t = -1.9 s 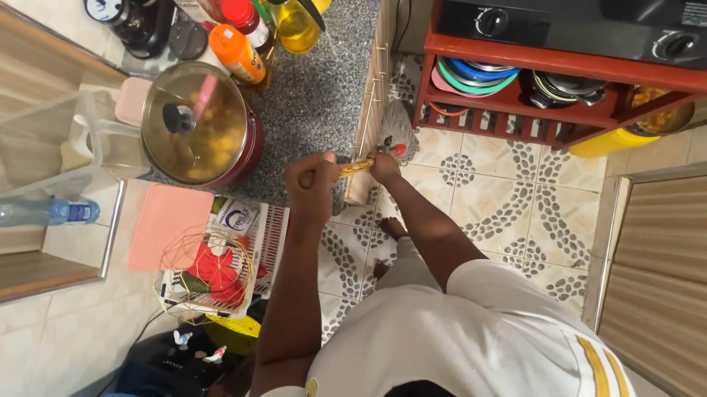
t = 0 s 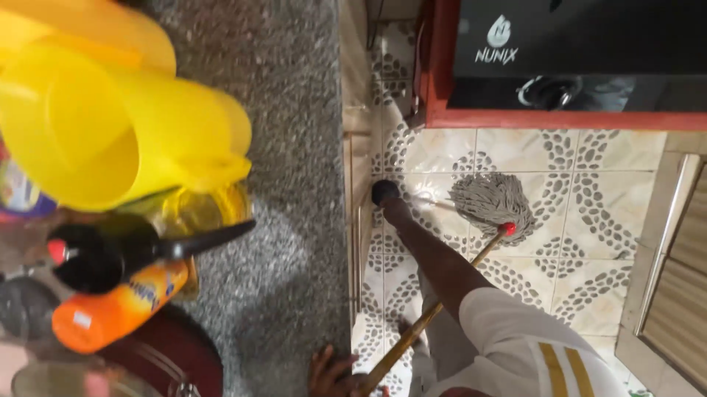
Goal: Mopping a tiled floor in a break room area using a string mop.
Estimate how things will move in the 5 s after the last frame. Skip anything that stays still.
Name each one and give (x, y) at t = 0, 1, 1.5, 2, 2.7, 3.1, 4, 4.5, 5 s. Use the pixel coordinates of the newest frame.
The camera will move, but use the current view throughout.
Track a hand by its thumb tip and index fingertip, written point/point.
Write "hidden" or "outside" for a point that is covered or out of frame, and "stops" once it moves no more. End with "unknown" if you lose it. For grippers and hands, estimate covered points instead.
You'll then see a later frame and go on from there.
string mop with yellow wooden handle: (447, 298) (436, 302) (431, 304) outside outside outside outside outside outside
small round black container: (384, 193) (391, 47) (390, 59) stops
right hand: (388, 206)/(384, 203) (371, 79)/(384, 72) (422, 270)/(417, 270) (415, 344)/(413, 338) (378, 317)/(375, 310) (381, 354)/(378, 340) outside outside outside

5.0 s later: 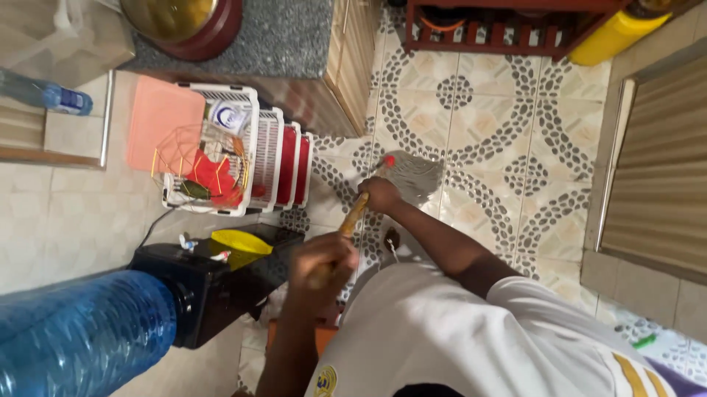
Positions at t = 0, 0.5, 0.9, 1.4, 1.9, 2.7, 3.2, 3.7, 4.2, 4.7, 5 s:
string mop with yellow wooden handle: (365, 198) (408, 121) (428, 90) (472, 125) (467, 114) (360, 191) (421, 230) (449, 201) (506, 71) (499, 43) (507, 62)
left hand: (360, 258)/(351, 275) (434, 179)/(416, 189) (376, 84)/(385, 104) (417, 35)/(408, 58) (432, 78)/(418, 115) (342, 252)/(348, 277) (364, 219)/(362, 243) (335, 137)/(339, 149) (555, 55)/(527, 76) (476, 58)/(465, 77) (451, 38)/(448, 64)
right hand: (360, 201)/(358, 197) (399, 126)/(398, 121) (418, 116)/(420, 102) (460, 150)/(464, 148) (447, 133)/(449, 131) (354, 193)/(351, 185) (413, 229)/(418, 225) (442, 212)/(447, 210) (474, 95)/(470, 92) (471, 71)/(477, 63) (488, 83)/(495, 79)

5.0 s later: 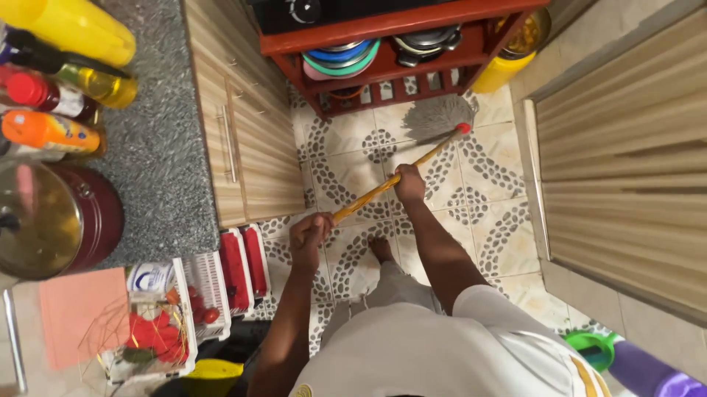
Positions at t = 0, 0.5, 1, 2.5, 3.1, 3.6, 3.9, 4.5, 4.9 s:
string mop with yellow wooden handle: (392, 182) (402, 219) (361, 212) (470, 154) (464, 196) (490, 300) (455, 322) (373, 359) (382, 377)
left hand: (319, 218)/(326, 236) (338, 229)/(334, 249) (338, 293)/(330, 317) (439, 214)/(432, 214) (423, 169)/(410, 196) (430, 272)/(432, 283) (348, 349)/(338, 367) outside outside
right hand: (392, 177)/(396, 172) (400, 219)/(400, 209) (353, 204)/(357, 203) (459, 147)/(462, 141) (448, 196)/(453, 190) (481, 294)/(484, 290) (440, 297)/(441, 289) (359, 312)/(361, 310) (363, 340)/(368, 334)

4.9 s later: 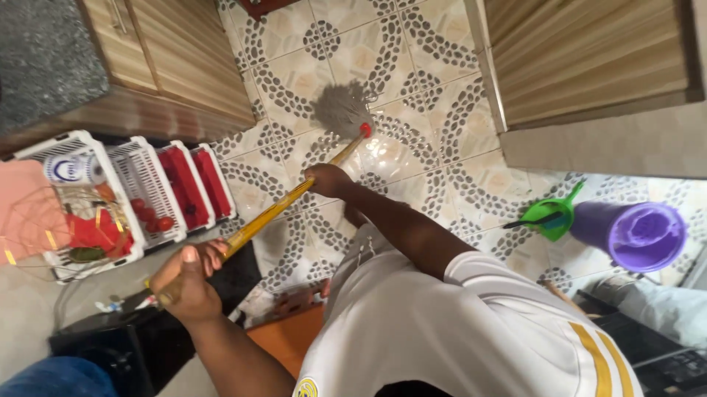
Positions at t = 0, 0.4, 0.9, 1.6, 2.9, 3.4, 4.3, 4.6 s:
string mop with yellow wooden handle: (307, 185) (390, 187) (423, 217) (306, 267) (346, 252) (326, 232) (412, 225) (349, 256)
left hand: (187, 251)/(209, 275) (303, 201)/(314, 231) (269, 235)/(284, 265) outside (148, 356)/(174, 379) (324, 353)/(315, 366) (290, 251)/(283, 254) (167, 351)/(188, 370)
right hand: (305, 190)/(309, 184) (386, 192)/(386, 182) (423, 216)/(426, 211) (307, 237)/(310, 237) (355, 245)/(358, 236) (318, 210)/(324, 207) (418, 221)/(422, 215) (356, 245)/(356, 238)

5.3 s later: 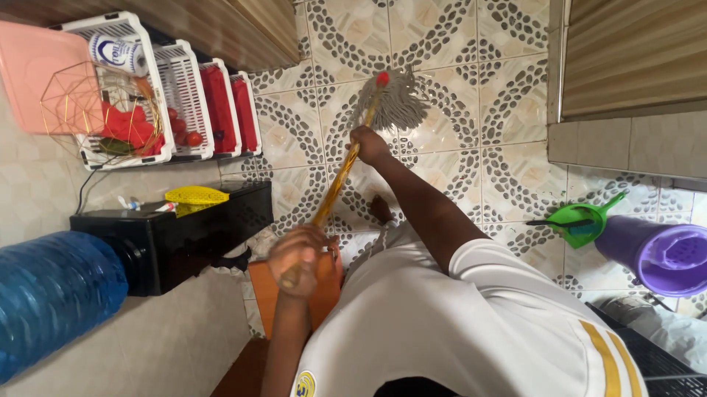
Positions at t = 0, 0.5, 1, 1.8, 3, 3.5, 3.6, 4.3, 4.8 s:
string mop with yellow wooden handle: (351, 157) (427, 174) (388, 198) (367, 116) (417, 129) (362, 3) outside (333, 36) (419, 120)
left hand: (299, 256)/(313, 267) (333, 186)/(331, 206) (180, 236)/(197, 261) (355, 186)/(357, 200) (234, 36)/(243, 71) (310, 21)/(307, 49) outside/(304, 18) outside/(254, 20) (313, 39)/(330, 70)
right hand: (347, 147)/(353, 142) (429, 175)/(432, 167) (385, 207)/(393, 206) (364, 110)/(359, 104) (412, 146)/(421, 148) (364, 32)/(367, 31) (347, 14)/(352, 20) (332, 63)/(333, 59) (418, 152)/(423, 152)

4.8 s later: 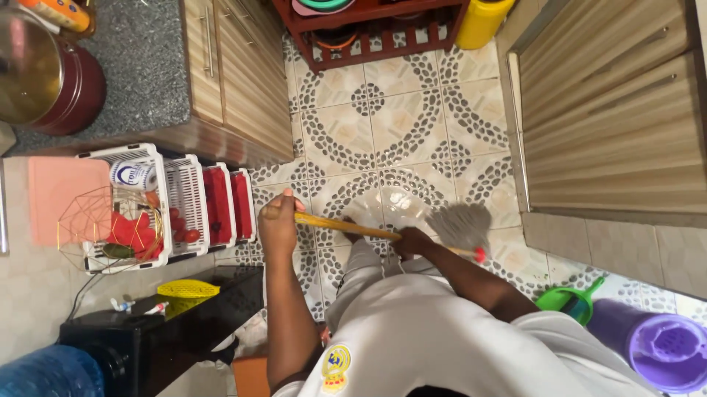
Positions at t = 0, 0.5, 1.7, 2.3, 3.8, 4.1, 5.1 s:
string mop with yellow wooden handle: (387, 235) (337, 209) (309, 235) (372, 252) (250, 342) (301, 341) (313, 339)
left hand: (288, 192)/(302, 213) (188, 229)/(210, 252) (225, 294)/(250, 308) (292, 293)/(300, 318) outside outside outside
right hand: (393, 253)/(398, 251) (356, 217)/(357, 213) (326, 234)/(321, 227) (389, 245)/(389, 238) (280, 315)/(276, 307) (321, 315)/(320, 307) (340, 304)/(342, 299)

